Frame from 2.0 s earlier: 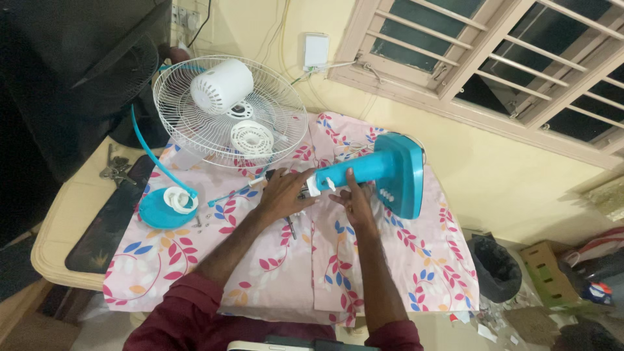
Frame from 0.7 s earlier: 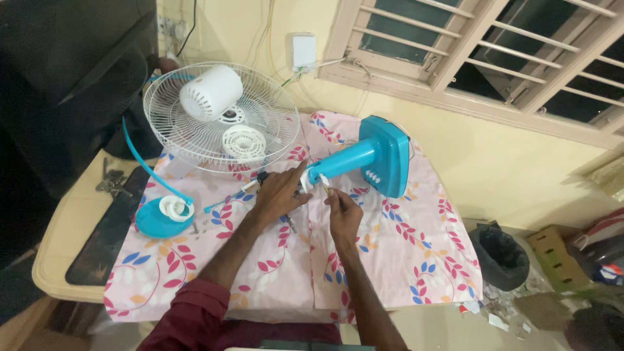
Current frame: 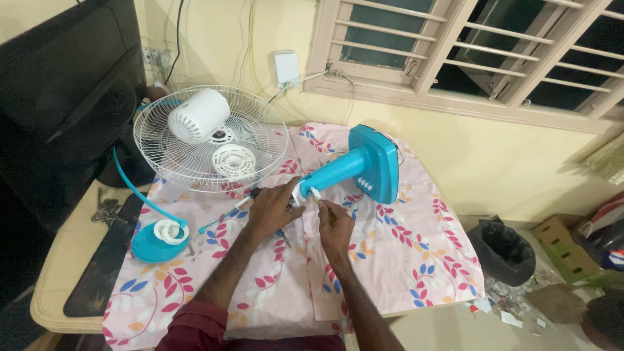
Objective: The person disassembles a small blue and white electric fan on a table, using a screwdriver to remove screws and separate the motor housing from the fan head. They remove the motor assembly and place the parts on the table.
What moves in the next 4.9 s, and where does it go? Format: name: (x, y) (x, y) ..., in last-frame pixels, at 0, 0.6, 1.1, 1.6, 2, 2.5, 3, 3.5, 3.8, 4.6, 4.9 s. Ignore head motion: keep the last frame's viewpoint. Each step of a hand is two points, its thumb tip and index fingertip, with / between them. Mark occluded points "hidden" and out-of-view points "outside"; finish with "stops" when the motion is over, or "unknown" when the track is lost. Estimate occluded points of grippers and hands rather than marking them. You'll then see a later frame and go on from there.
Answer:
right hand: (322, 205)/(322, 202) (318, 205)/(312, 212) (321, 210)/(324, 209) (325, 212)/(323, 204) (323, 206)/(323, 205) (321, 214)/(319, 209) (321, 208)/(322, 200) (319, 209)/(319, 201) (322, 208)/(323, 199) (321, 207)/(327, 196) (320, 208)/(322, 198)

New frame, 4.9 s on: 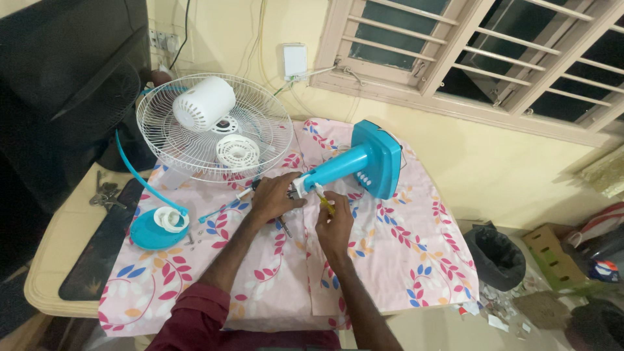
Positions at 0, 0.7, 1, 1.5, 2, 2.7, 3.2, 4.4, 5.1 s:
right hand: (324, 204)/(326, 193) (320, 202)/(328, 193) (326, 198)/(328, 193) (317, 204)/(327, 195) (323, 207)/(323, 195) (323, 211)/(325, 203) (321, 187)/(325, 194) (318, 195)/(326, 192) (328, 211)/(330, 206)

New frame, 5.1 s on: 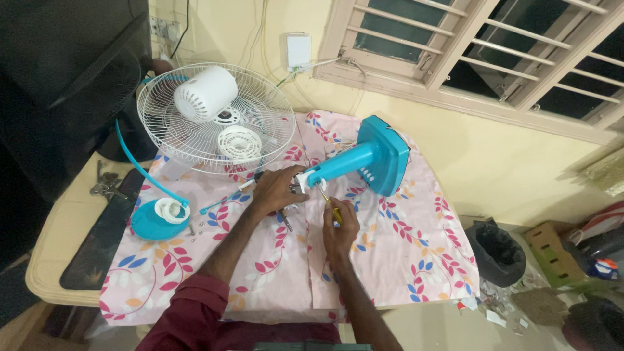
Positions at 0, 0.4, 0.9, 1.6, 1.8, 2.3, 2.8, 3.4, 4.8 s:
right hand: (330, 205)/(332, 199) (329, 204)/(332, 198) (329, 204)/(331, 198) (332, 203)/(330, 200) (324, 210)/(326, 200) (323, 204)/(327, 201) (316, 205)/(319, 200) (322, 202)/(328, 194) (327, 204)/(329, 194)

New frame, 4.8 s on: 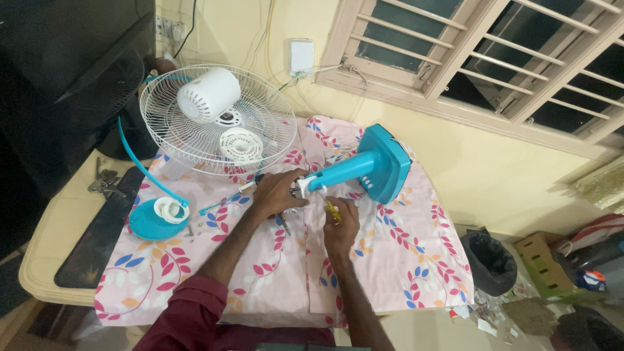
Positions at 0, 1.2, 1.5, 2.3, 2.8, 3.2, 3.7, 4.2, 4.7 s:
right hand: (328, 209)/(330, 199) (313, 197)/(309, 206) (318, 198)/(314, 203) (320, 192)/(323, 201) (320, 190)/(318, 195) (320, 194)/(320, 199) (332, 219)/(331, 208) (329, 215)/(329, 208) (327, 214)/(327, 203)

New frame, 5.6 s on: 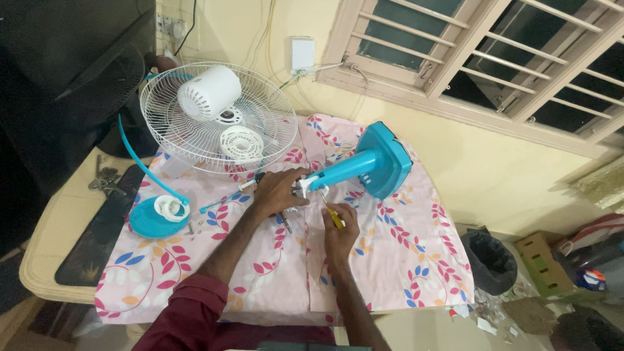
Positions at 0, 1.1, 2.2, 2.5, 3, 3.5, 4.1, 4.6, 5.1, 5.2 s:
yellow-handled screwdriver: (333, 214) (327, 207) (341, 206) (340, 208) (340, 206) (341, 211) (345, 203) (339, 199) (343, 207) (339, 211)
right hand: (325, 213)/(329, 205) (332, 207)/(322, 208) (322, 201)/(323, 199) (320, 194)/(329, 194) (322, 193)/(330, 191) (320, 197)/(333, 194) (323, 192)/(328, 195) (322, 191)/(327, 189) (331, 202)/(326, 206) (325, 211)/(319, 207)

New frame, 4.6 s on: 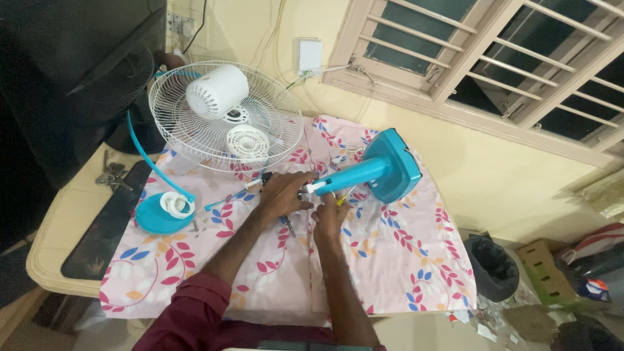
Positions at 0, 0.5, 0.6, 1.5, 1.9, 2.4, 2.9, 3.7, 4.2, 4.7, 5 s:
blue fan stand with motor: (371, 170) (370, 169) (369, 166) (371, 167) (368, 167) (376, 184) (375, 179) stops
yellow-handled screwdriver: (343, 200) (347, 208) (342, 212) hidden hidden (351, 213) (354, 213) (275, 187) (326, 197) (342, 207) (342, 213)
left hand: (310, 207)/(315, 175) (311, 208)/(315, 175) (311, 207)/(315, 175) (316, 187)/(313, 172) (312, 188)/(310, 173) (314, 205)/(316, 187) (316, 205)/(316, 182) (260, 191)/(276, 187) (248, 197)/(249, 201) (223, 210)/(222, 208) (223, 209)/(223, 210)
right hand: (327, 191)/(331, 190) (335, 202)/(331, 206) (329, 212)/(323, 208) (335, 168)/(325, 165) (334, 176)/(327, 171) (346, 202)/(343, 205) (346, 206)/(344, 209) (270, 197)/(266, 188) (313, 195)/(309, 192) (330, 206)/(327, 201) (330, 211)/(327, 207)

